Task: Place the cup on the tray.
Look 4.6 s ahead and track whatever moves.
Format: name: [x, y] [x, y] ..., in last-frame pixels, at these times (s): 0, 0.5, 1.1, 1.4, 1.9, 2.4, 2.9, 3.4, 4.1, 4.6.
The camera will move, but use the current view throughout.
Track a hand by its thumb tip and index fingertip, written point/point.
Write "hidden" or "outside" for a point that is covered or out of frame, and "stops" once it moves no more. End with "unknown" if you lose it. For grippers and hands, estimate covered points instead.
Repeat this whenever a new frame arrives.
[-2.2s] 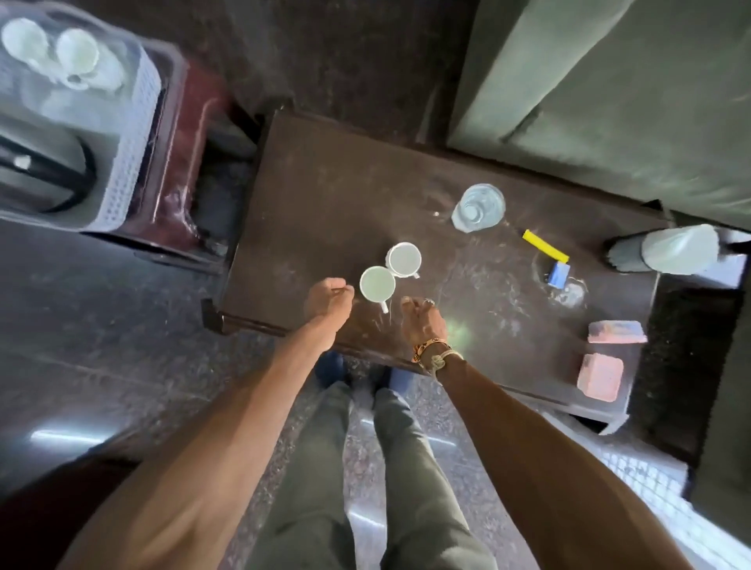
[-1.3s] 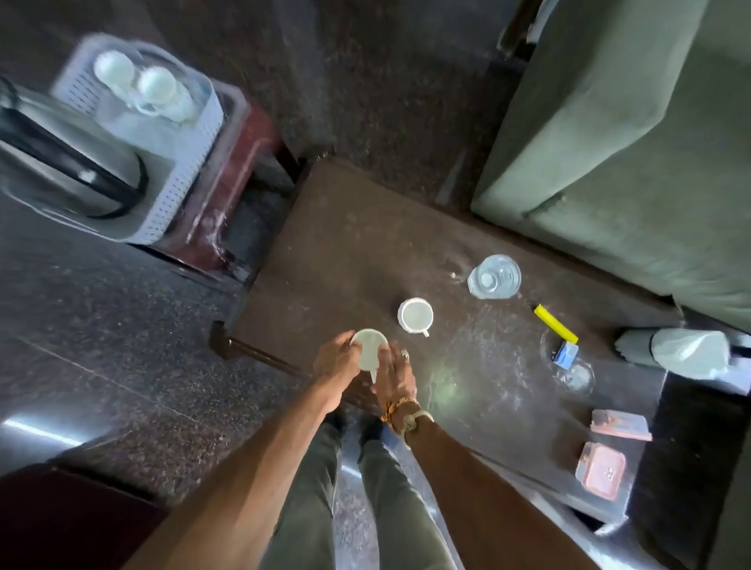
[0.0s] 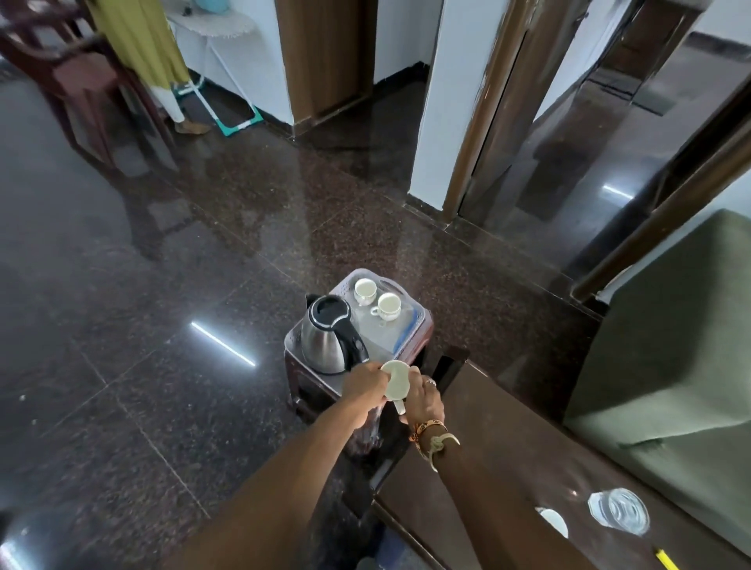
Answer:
pale green cup: [395, 381] [375, 281] [352, 291] [345, 300] [345, 293] [347, 303] stops
left hand: [385, 377]/[391, 372] [363, 265]/[362, 268] [340, 279]/[341, 285] [338, 286]/[337, 294] [336, 280]/[339, 283] [341, 292]/[340, 296] [337, 284]/[335, 290] [391, 275]/[391, 277] outside outside
right hand: [404, 372]/[407, 381] [388, 260]/[386, 284] [359, 267]/[360, 293] [359, 271]/[351, 289] [353, 265]/[348, 288] [351, 264]/[350, 300] [364, 272]/[359, 298] [412, 293]/[394, 317] outside outside

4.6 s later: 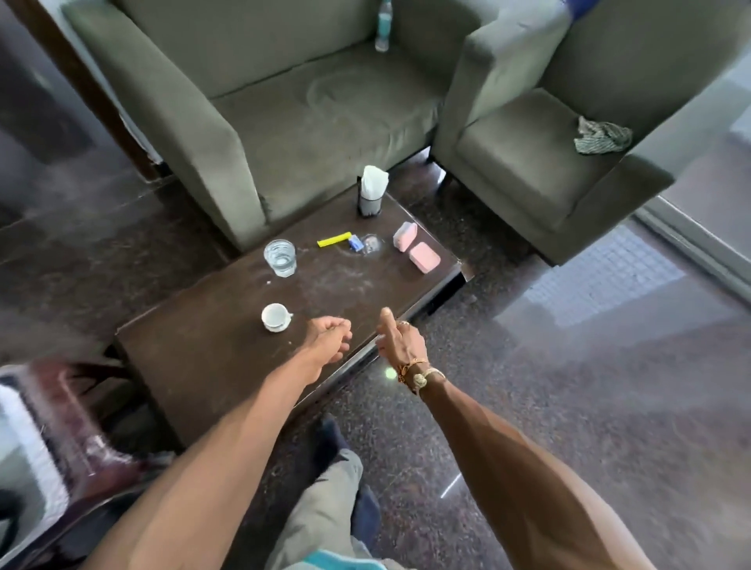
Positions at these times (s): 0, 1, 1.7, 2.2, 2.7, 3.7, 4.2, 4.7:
small white cup: [276, 317] [276, 317] [276, 317] [276, 316] [264, 334] [5, 529] outside outside
left hand: [347, 323]/[351, 326] [278, 310]/[283, 306] [266, 328]/[267, 325] [263, 317]/[258, 322] [250, 333]/[252, 330] outside outside outside
right hand: [381, 305]/[374, 339] [299, 266]/[319, 300] [279, 292]/[297, 303] [291, 316]/[278, 302] [257, 317]/[268, 327] outside/[30, 502] outside outside

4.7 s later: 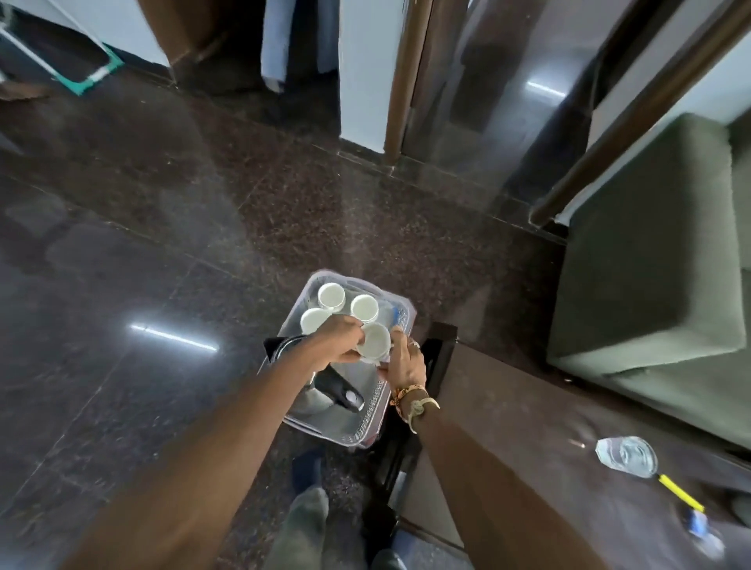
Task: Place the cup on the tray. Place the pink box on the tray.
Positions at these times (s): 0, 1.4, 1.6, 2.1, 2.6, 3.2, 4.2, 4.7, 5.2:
small white cup: [374, 341] [348, 340] stops
left hand: [361, 340]/[367, 336] [356, 306]/[359, 305] [396, 326]/[394, 326] [529, 456]/[526, 455] outside outside outside outside outside
right hand: [385, 344]/[387, 332] [399, 313]/[388, 348] [433, 348]/[423, 381] [597, 462]/[558, 489] outside outside outside outside outside

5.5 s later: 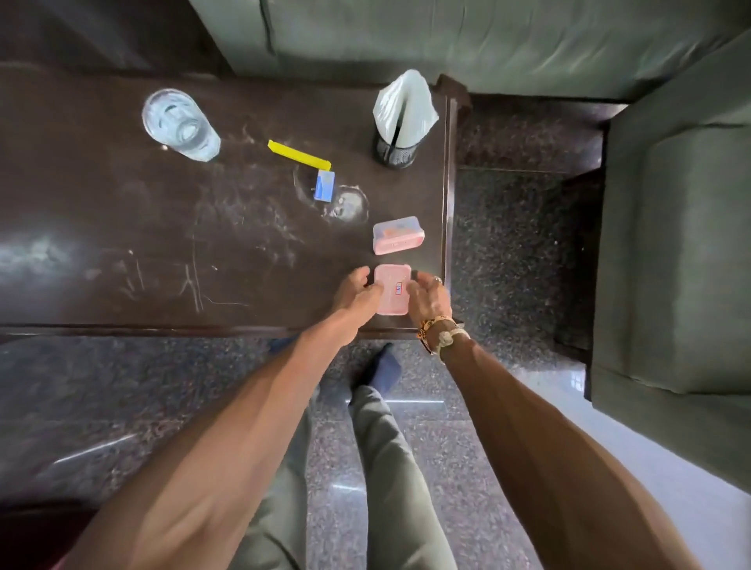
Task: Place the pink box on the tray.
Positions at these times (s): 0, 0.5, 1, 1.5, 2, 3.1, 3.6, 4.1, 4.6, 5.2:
pink lidded box: [392, 289] [355, 314] outside outside outside outside outside outside outside outside
left hand: [380, 283]/[372, 271] [334, 316]/[336, 294] outside outside outside outside outside outside outside outside
right hand: [404, 283]/[406, 286] [375, 310]/[368, 305] outside outside outside outside outside outside outside outside

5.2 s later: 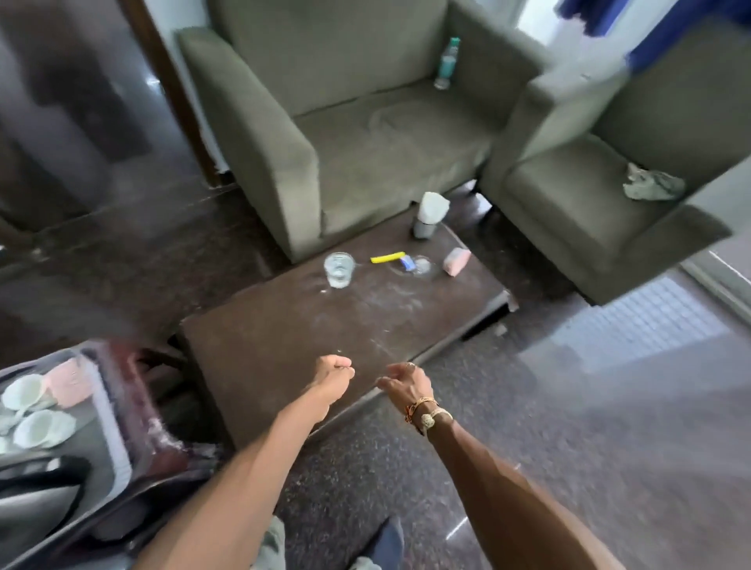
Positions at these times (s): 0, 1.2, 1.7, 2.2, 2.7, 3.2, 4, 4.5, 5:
pink lidded box with clear base: [456, 261] [456, 261] [456, 261] [456, 261] [456, 261] [457, 257] [465, 209] [442, 281] [385, 394]
left hand: [352, 373]/[351, 366] [524, 273]/[526, 267] [492, 252]/[490, 250] [472, 250]/[470, 249] [462, 244]/[464, 240] [458, 262]/[447, 257] [479, 206]/[465, 207] [463, 285]/[452, 288] [411, 410]/[394, 413]
right hand: [381, 385]/[383, 381] [555, 282]/[553, 285] [520, 252]/[517, 252] [493, 254]/[490, 255] [480, 245]/[477, 245] [475, 251]/[466, 250] [480, 200]/[470, 204] [458, 267]/[442, 275] [406, 369]/[384, 384]

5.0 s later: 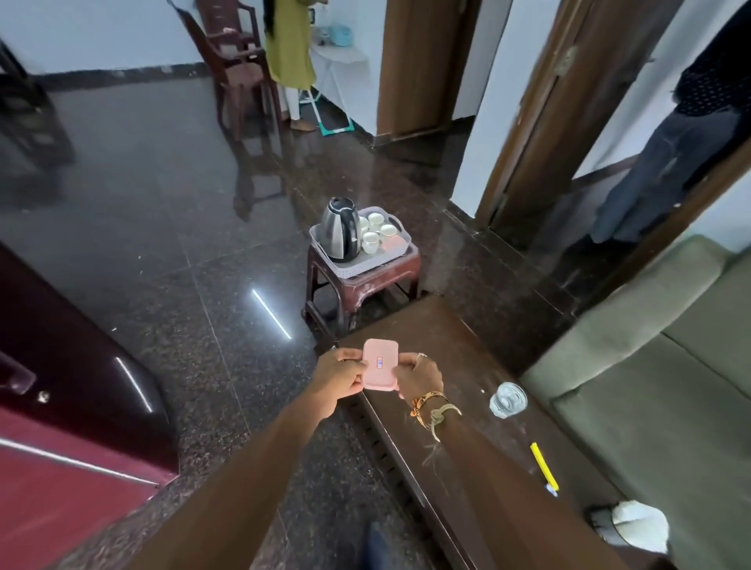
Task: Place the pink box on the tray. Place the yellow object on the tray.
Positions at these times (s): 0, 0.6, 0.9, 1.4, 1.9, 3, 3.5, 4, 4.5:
pink lidded box with clear base: [379, 364] [319, 288] [290, 278] [282, 220] [324, 203] [398, 236] stops
left hand: [366, 372]/[365, 361] [306, 287]/[303, 283] [278, 271]/[277, 272] [269, 212]/[271, 210] [315, 195]/[318, 194] [388, 230]/[396, 231] [388, 227]/[392, 228] [393, 223]/[396, 223] [403, 251]/[404, 254]
right hand: [397, 376]/[386, 364] [333, 291]/[328, 285] [302, 279]/[298, 275] [291, 221]/[290, 219] [332, 205]/[331, 206] [399, 239]/[403, 242] [398, 238]/[406, 243] [391, 240]/[400, 246] [391, 271]/[400, 281]

